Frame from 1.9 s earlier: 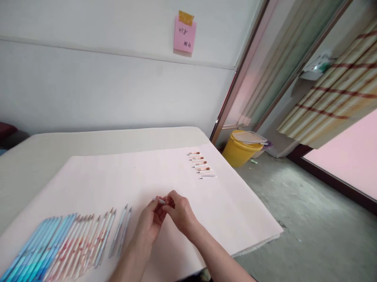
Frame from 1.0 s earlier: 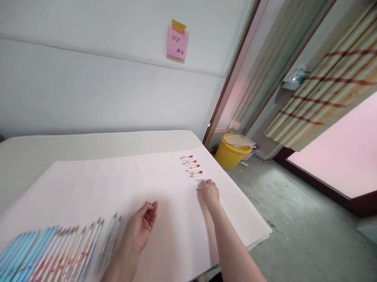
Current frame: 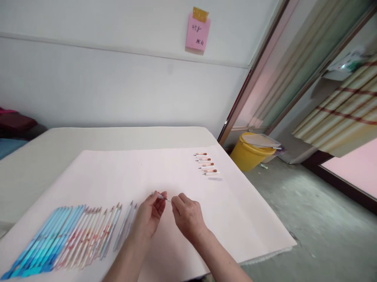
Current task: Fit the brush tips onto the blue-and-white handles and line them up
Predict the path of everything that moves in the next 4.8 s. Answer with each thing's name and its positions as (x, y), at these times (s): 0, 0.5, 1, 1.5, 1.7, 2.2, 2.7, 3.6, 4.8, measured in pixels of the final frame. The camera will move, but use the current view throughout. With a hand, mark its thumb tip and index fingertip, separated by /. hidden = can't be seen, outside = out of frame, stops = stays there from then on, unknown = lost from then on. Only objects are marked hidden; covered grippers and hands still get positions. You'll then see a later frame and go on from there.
pale blue pen front section: (160, 196) (166, 198) (160, 199) (155, 195) (145, 191) (141, 191) (141, 191) (149, 190) hidden
thin white pen refill: (168, 201) (174, 206) (171, 208) (165, 202) (156, 196) (153, 195) (153, 196) hidden hidden
pale translucent pen barrel: (215, 179) (215, 179) (215, 179) (204, 183) (177, 191) (168, 200) (168, 200) (168, 200) (172, 198)
left hand: (159, 193)/(158, 194) (173, 200)/(173, 201) (164, 200)/(163, 198) (157, 196)/(155, 195) (148, 191)/(146, 191) (146, 189)/(144, 190) (146, 189)/(144, 189) (154, 190)/(153, 190) unknown
right hand: (176, 203)/(175, 207) (170, 205)/(170, 196) (191, 185)/(189, 180) (208, 184)/(206, 185) (187, 194)/(181, 193) (180, 201)/(173, 201) (179, 202)/(172, 202) (176, 201)/(171, 200) (176, 201)/(175, 202)

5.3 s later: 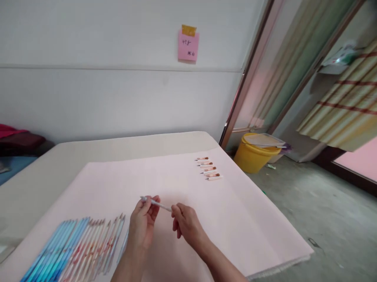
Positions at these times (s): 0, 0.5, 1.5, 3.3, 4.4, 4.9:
pale blue pen front section: (147, 200) (146, 201) (149, 201) (129, 221) stops
pale translucent pen barrel: (166, 208) (163, 210) (155, 216) (118, 248) stops
left hand: (150, 200)/(149, 199) (150, 199)/(149, 199) (151, 200)/(151, 199) (161, 222)/(171, 216) (163, 219)/(166, 215) (163, 219)/(164, 211)
right hand: (172, 208)/(171, 214) (169, 213)/(170, 212) (166, 218)/(165, 225) (152, 243)/(150, 247) (209, 189)/(205, 183) (222, 179)/(216, 171)

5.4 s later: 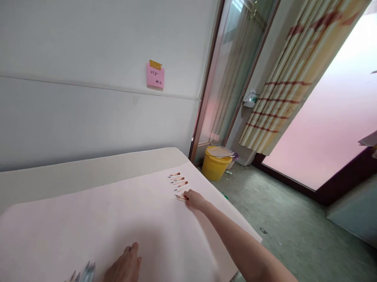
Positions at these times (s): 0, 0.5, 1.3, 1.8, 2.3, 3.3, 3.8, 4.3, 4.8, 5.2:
orange pen barrel with brown end: (184, 197) (149, 240) (129, 247) (131, 249) (131, 243) (124, 245) (119, 249) stops
cream pen front section: (182, 200) (148, 241) (149, 243) (147, 242) (149, 241) (145, 245) (145, 245) (145, 245) (144, 249) (128, 246)
white pen refill with dark tip: (181, 197) (151, 235) stops
left hand: (137, 259)/(139, 248) (132, 259)/(134, 254) (127, 244)/(123, 245) (127, 242)/(122, 245) (131, 246)/(127, 243) (135, 246)/(134, 246) (143, 248)/(140, 246) (150, 255)/(149, 250) (153, 250)/(150, 249) (134, 243)/(130, 244)
right hand: (188, 201)/(186, 200) (158, 240)/(159, 242) (164, 245)/(161, 248) (159, 236)/(157, 242) (161, 236)/(157, 241) (167, 235)/(165, 238) (149, 251)/(147, 256) (160, 241)/(157, 246) (158, 246)/(156, 252) (153, 250)/(152, 257)

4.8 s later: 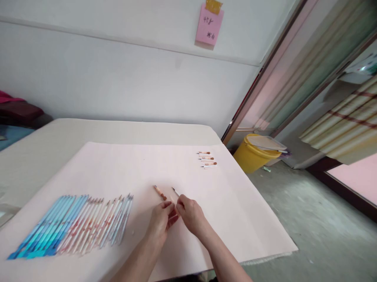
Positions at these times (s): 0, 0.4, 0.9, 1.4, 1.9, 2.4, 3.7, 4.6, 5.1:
orange pen barrel with brown end: (160, 193) (160, 193) (160, 193) (160, 193) (160, 193) (160, 193) (155, 193) (155, 199) (158, 199)
cream pen front section: (173, 201) (161, 194) (165, 197) (157, 192) (148, 189) (149, 188) (133, 189) (136, 185) (144, 187)
white pen refill with dark tip: (178, 194) (178, 194) (178, 194) (177, 196) (168, 199) (167, 198) (146, 190) (148, 191) hidden
left hand: (176, 205)/(174, 203) (162, 193)/(160, 193) (166, 195)/(164, 195) (157, 192)/(155, 189) (149, 189)/(147, 186) (152, 187)/(150, 187) (138, 186)/(135, 187) (141, 182)/(137, 183) (149, 184)/(147, 184)
right hand: (181, 204)/(178, 208) (178, 205)/(176, 210) (176, 201)/(176, 208) (189, 200)/(185, 200) (179, 205)/(177, 208) (181, 203)/(177, 208) (164, 194)/(162, 194) (167, 201)/(165, 202) (169, 202)/(166, 205)

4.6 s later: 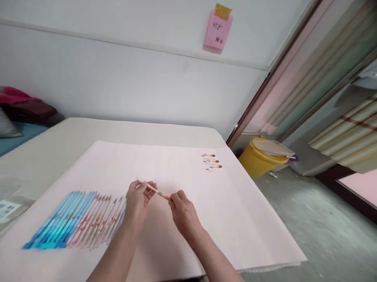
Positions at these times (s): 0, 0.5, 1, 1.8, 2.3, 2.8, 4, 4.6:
orange pen barrel with brown end: (166, 197) (169, 198) (170, 199) (170, 198) (169, 198) (168, 201) (169, 204) (167, 211)
cream pen front section: (145, 184) (153, 186) (156, 187) (156, 185) (156, 184) (156, 185) (159, 186) (160, 187)
left hand: (148, 181)/(144, 182) (156, 184)/(153, 184) (158, 184)/(156, 185) (159, 184)/(158, 181) (158, 183)/(157, 180) (160, 185)/(159, 180) (163, 186)/(161, 181) (162, 185)/(164, 183)
right hand: (173, 201)/(171, 203) (175, 202)/(172, 205) (175, 201)/(172, 205) (173, 202)/(172, 206) (171, 203)/(170, 207) (168, 206)/(168, 211) (165, 207)/(168, 209) (166, 207)/(162, 214)

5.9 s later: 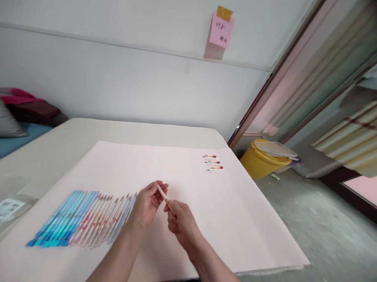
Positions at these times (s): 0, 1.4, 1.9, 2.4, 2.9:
orange pen barrel with brown end: (168, 204) (167, 214) (130, 230) (136, 221) (160, 207)
cream pen front section: (160, 190) (160, 193) (136, 210) (140, 199) (154, 190)
left hand: (159, 183)/(161, 183) (158, 182)/(161, 184) (148, 195)/(143, 199) (146, 185)/(143, 192) (154, 180)/(154, 183)
right hand: (170, 201)/(168, 210) (180, 195)/(172, 204) (166, 213)/(164, 215) (140, 231)/(139, 229) (165, 203)/(161, 201)

